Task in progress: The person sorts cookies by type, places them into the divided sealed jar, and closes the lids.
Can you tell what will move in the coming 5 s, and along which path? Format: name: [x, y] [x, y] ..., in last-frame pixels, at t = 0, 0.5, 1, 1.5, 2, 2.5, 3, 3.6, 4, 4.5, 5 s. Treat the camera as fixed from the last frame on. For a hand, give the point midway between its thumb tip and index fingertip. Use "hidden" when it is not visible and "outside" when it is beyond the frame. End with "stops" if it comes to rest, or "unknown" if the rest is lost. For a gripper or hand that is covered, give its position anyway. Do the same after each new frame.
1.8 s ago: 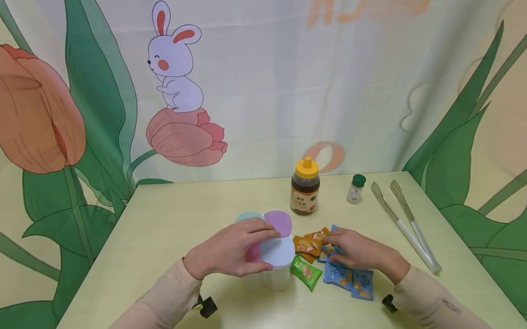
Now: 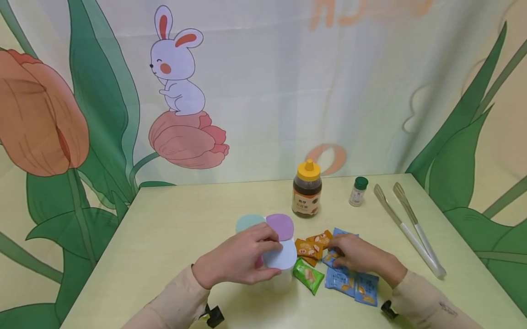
light blue jar lid: [280, 254] [280, 254] [279, 251] [279, 246] [277, 243] [276, 240] [276, 237] [271, 230] stops
blue cookie packet: [333, 257] [334, 256] [336, 254] [333, 252] [331, 249] [328, 244] [325, 242] [321, 241] [319, 241] [314, 241] [309, 242]
left hand: [279, 255] [277, 255] [276, 250] [276, 245] [273, 241] [273, 239] [270, 238] [264, 235] stops
right hand: [324, 250] [325, 250] [328, 243] [326, 242] [323, 240] [323, 236] [321, 234] [317, 233] [317, 234] [313, 233] [310, 234]

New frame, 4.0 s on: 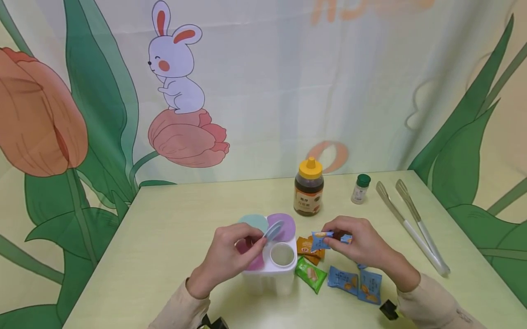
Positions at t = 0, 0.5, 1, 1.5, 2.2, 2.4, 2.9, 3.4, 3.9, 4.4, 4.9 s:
blue cookie packet: [322, 240] [317, 240] [312, 242] [307, 245] [301, 243] [298, 244] [292, 244] [286, 244] [283, 246] [283, 250] hidden
right hand: [319, 233] [315, 232] [312, 234] [309, 236] [302, 234] [300, 234] [295, 235] [289, 236] [286, 237] [286, 240] [286, 241]

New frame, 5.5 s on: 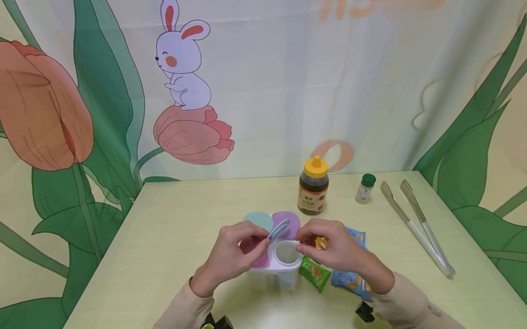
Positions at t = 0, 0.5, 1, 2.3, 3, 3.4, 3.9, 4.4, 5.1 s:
right hand: [294, 240] [302, 240] [310, 241] [325, 247] [333, 253] [334, 255] [336, 260] [334, 262] [334, 264]

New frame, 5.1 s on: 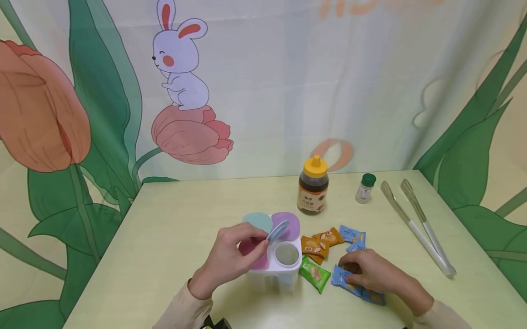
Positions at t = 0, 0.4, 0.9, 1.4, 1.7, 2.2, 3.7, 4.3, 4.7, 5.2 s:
blue cookie packet: [347, 280] [347, 280] [345, 279] [343, 274] [341, 270] [339, 267] [332, 255] [325, 249] [323, 246] [318, 244]
right hand: [334, 265] [334, 265] [335, 265] [336, 261] [336, 258] [335, 256] [330, 245] [323, 237] [321, 235] [319, 232]

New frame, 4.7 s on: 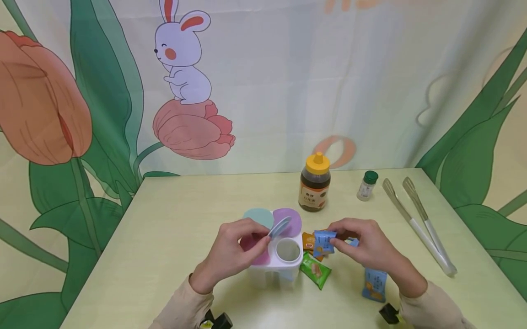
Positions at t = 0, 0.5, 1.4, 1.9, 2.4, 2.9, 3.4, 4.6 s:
blue cookie packet: [324, 243] [320, 241] [314, 235] [306, 234] [301, 234] [295, 236] [291, 237] [288, 244]
right hand: [323, 232] [320, 229] [317, 225] [309, 226] [306, 227] [299, 229] [295, 231] [294, 238]

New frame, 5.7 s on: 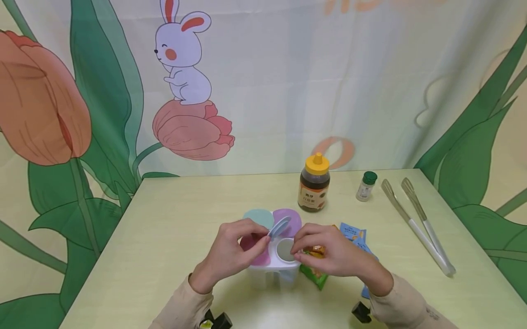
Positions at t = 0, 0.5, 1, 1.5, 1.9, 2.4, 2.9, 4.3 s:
right hand: [292, 250] [301, 242] [312, 239] [322, 238] [327, 239] [337, 241] [346, 248] [356, 260]

